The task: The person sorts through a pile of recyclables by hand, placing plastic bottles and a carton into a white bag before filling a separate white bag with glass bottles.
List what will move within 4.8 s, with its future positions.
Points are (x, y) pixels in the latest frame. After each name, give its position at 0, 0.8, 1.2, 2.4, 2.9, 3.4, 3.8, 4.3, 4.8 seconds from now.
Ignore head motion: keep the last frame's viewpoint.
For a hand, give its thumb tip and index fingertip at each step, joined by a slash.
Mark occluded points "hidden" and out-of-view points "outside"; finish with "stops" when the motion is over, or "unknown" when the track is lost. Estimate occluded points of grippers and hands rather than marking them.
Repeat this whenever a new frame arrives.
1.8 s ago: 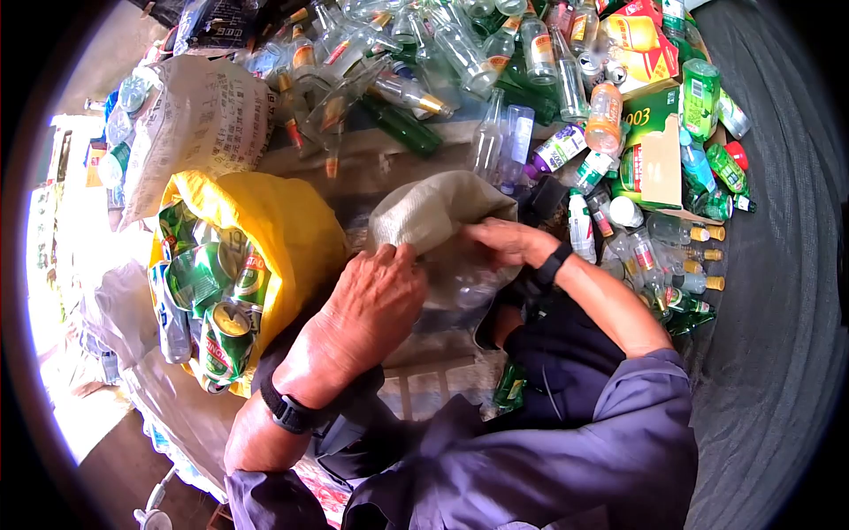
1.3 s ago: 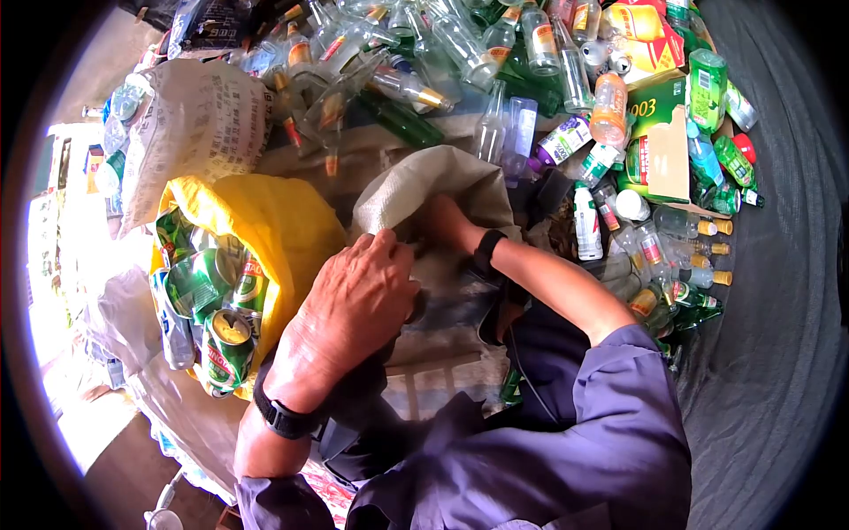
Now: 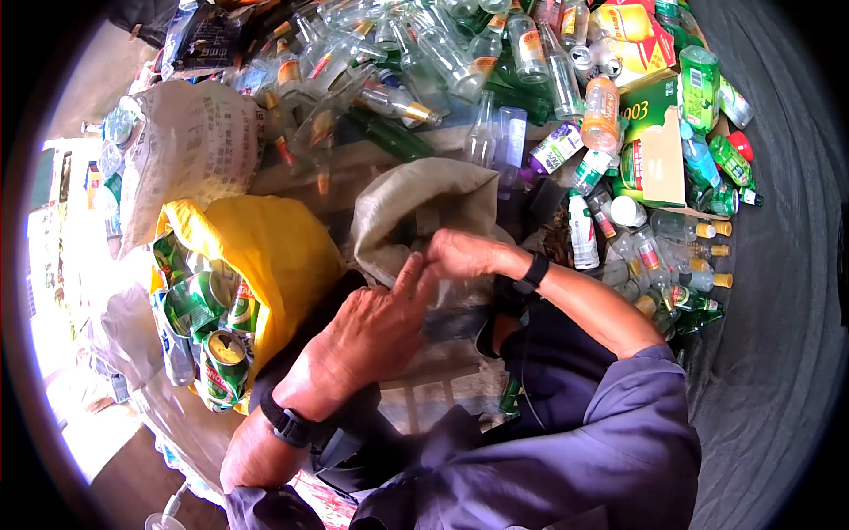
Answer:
white woven sack: (424, 223) (433, 224) (438, 221) (450, 206) (447, 218) (443, 223) (441, 232) (442, 230) (447, 221)
purple and white labeled bottle: (556, 148) (556, 148) (556, 148) (551, 144) (550, 124) (455, 226) hidden hidden hidden
left hand: (415, 332)/(423, 277) (413, 318)/(392, 300) (410, 315)/(389, 298) (414, 321)/(404, 287) (422, 318)/(402, 296) (421, 318)/(400, 298) (424, 318)/(408, 298) (418, 324)/(403, 305) (424, 325)/(412, 296)
right hand: (429, 266)/(437, 264) (460, 225)/(461, 211) (449, 207)/(449, 184) (537, 156)/(546, 167) (534, 157)/(554, 140) (492, 224)/(480, 207) (460, 237)/(457, 231) (493, 199)/(493, 202) (501, 145)/(519, 143)

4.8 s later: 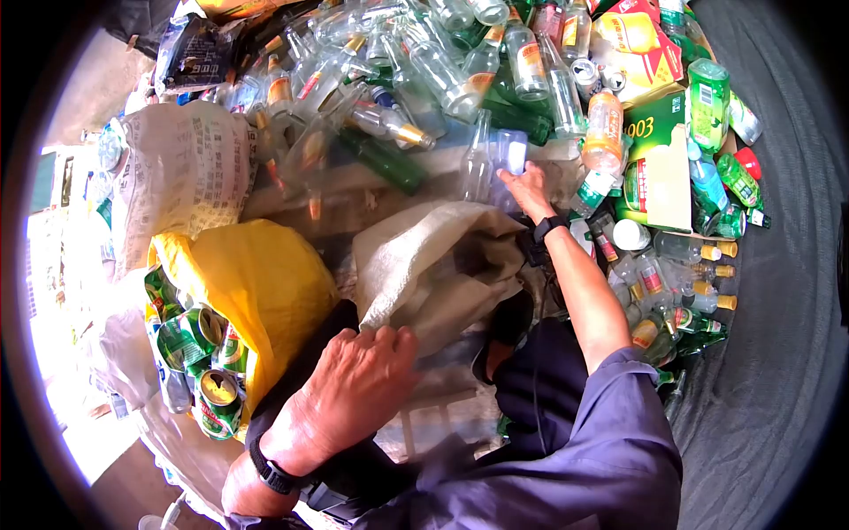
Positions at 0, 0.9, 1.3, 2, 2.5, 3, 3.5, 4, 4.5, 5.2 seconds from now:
white woven sack: (435, 268) (413, 286) (416, 281) (418, 277) (431, 268) (442, 272) (445, 272) (394, 286) (361, 307) (345, 323)
clear bluish plastic container: (508, 162) (484, 249) (455, 263) (451, 273) hidden hidden hidden hidden hidden hidden
black bottle with label: (543, 234) (543, 234) (543, 234) (543, 234) (543, 234) (543, 234) (547, 221) (533, 225) (523, 257) (515, 317)
left hand: (411, 375)/(399, 348) (407, 376)/(392, 352) (413, 378)/(397, 353) (417, 381)/(400, 359) (411, 373)/(394, 349) (414, 376)/(401, 342) (418, 376)/(404, 344) (413, 370)/(405, 348) (421, 376)/(412, 364) (425, 372)/(422, 355)
right hand: (499, 168)/(518, 164) (478, 270)/(473, 235) (462, 264)/(467, 207) (480, 284)/(478, 255) (486, 261)/(494, 243) (514, 214)/(524, 207) (534, 221)/(567, 211) (522, 224)/(553, 208) (531, 258)/(541, 219) (541, 301)/(552, 258)

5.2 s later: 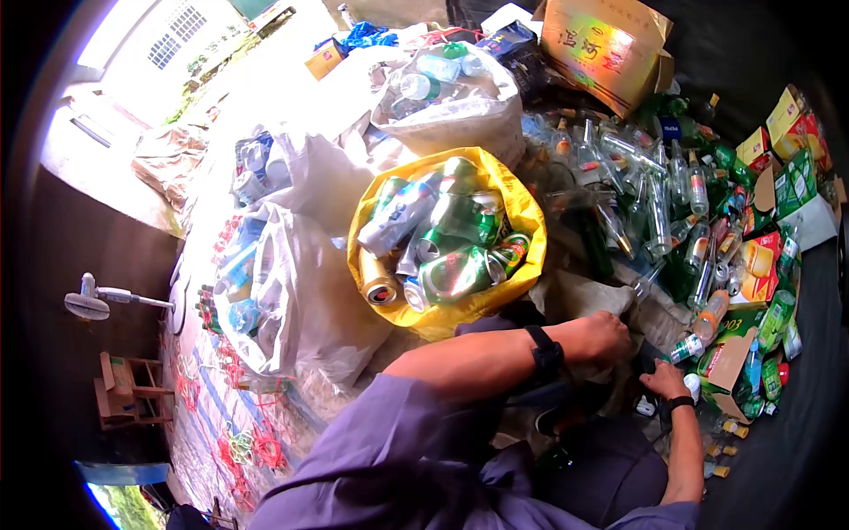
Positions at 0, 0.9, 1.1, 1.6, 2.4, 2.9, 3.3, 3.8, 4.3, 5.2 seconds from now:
white woven sack: (584, 302) (585, 306) (592, 307) (603, 315) (609, 314) (602, 311) (614, 324) (632, 335) (639, 326) (631, 321)
black bottle with label: (649, 360) (649, 365) (653, 364) (667, 353) hidden hidden hidden hidden hidden hidden
white plastic bottle with green cap: (655, 386) (655, 386) (655, 386) (655, 386) (655, 386) (655, 386) (655, 386) (655, 386) (656, 382) (645, 360)
left hand: (609, 354)/(610, 345) (614, 359)/(618, 351) (606, 359)/(606, 355) (608, 370)/(607, 358) (602, 372)/(614, 362) (608, 363)/(604, 357) (609, 365)/(609, 352) stops
right hand: (646, 375)/(659, 359) (646, 371)/(661, 363) (647, 366)/(656, 364) (680, 341)/(662, 347) (813, 227)/(786, 212) (653, 336)/(654, 319) (681, 412)/(687, 410) (642, 418)/(651, 416) (644, 399)/(661, 398) (647, 385)/(662, 364)

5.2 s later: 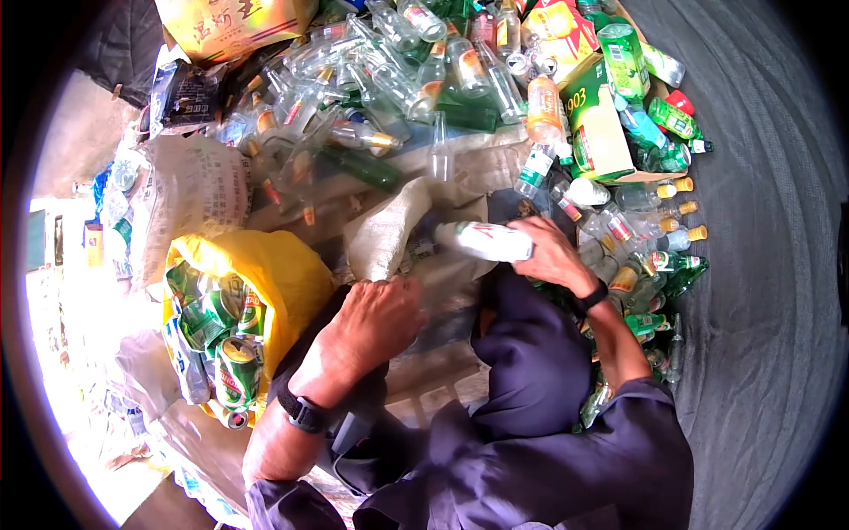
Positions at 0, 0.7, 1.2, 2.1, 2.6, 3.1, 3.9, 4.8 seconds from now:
white woven sack: (411, 241) (414, 242) (414, 223) (427, 242) (428, 243) (433, 245) (434, 256) (434, 256)
white plastic bottle with green cap: (487, 241) (415, 272) stops
left hand: (420, 315)/(403, 297) (414, 314)/(396, 297) (375, 306)/(372, 305) (399, 293)/(385, 271) (397, 291)/(386, 261) (401, 291)/(390, 262) (413, 289)/(405, 257) (391, 276)/(384, 246)
right hand: (517, 258)/(514, 223) (470, 212)/(483, 195) (470, 184)/(468, 187) (483, 228)/(488, 237) (491, 238)/(491, 247) (530, 294)/(535, 289) (537, 311)/(548, 298) (571, 344)/(579, 341)

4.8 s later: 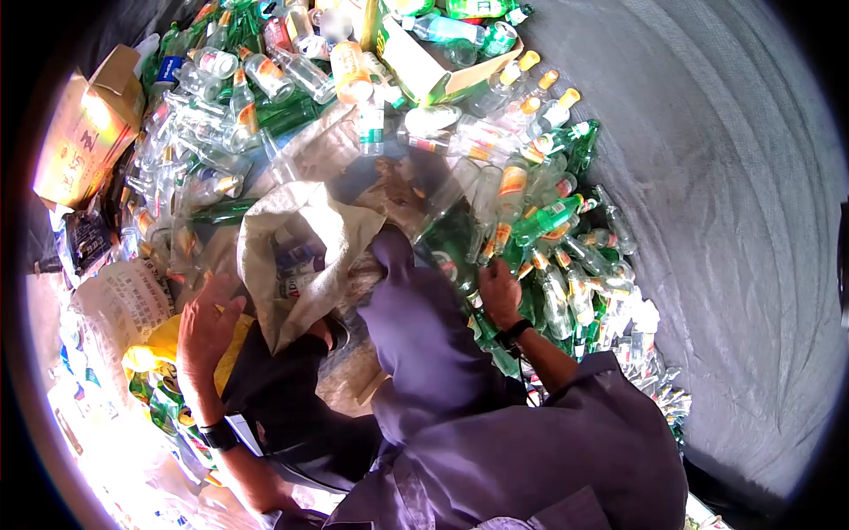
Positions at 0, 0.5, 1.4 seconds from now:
green plastic soda bottle: (547, 220) (554, 214) (474, 198)
left hand: (238, 300)/(226, 279) (255, 300)/(242, 277) (261, 303)/(250, 279)
right hand: (481, 269)/(490, 262) (527, 219)/(532, 229) (506, 214)/(498, 221)

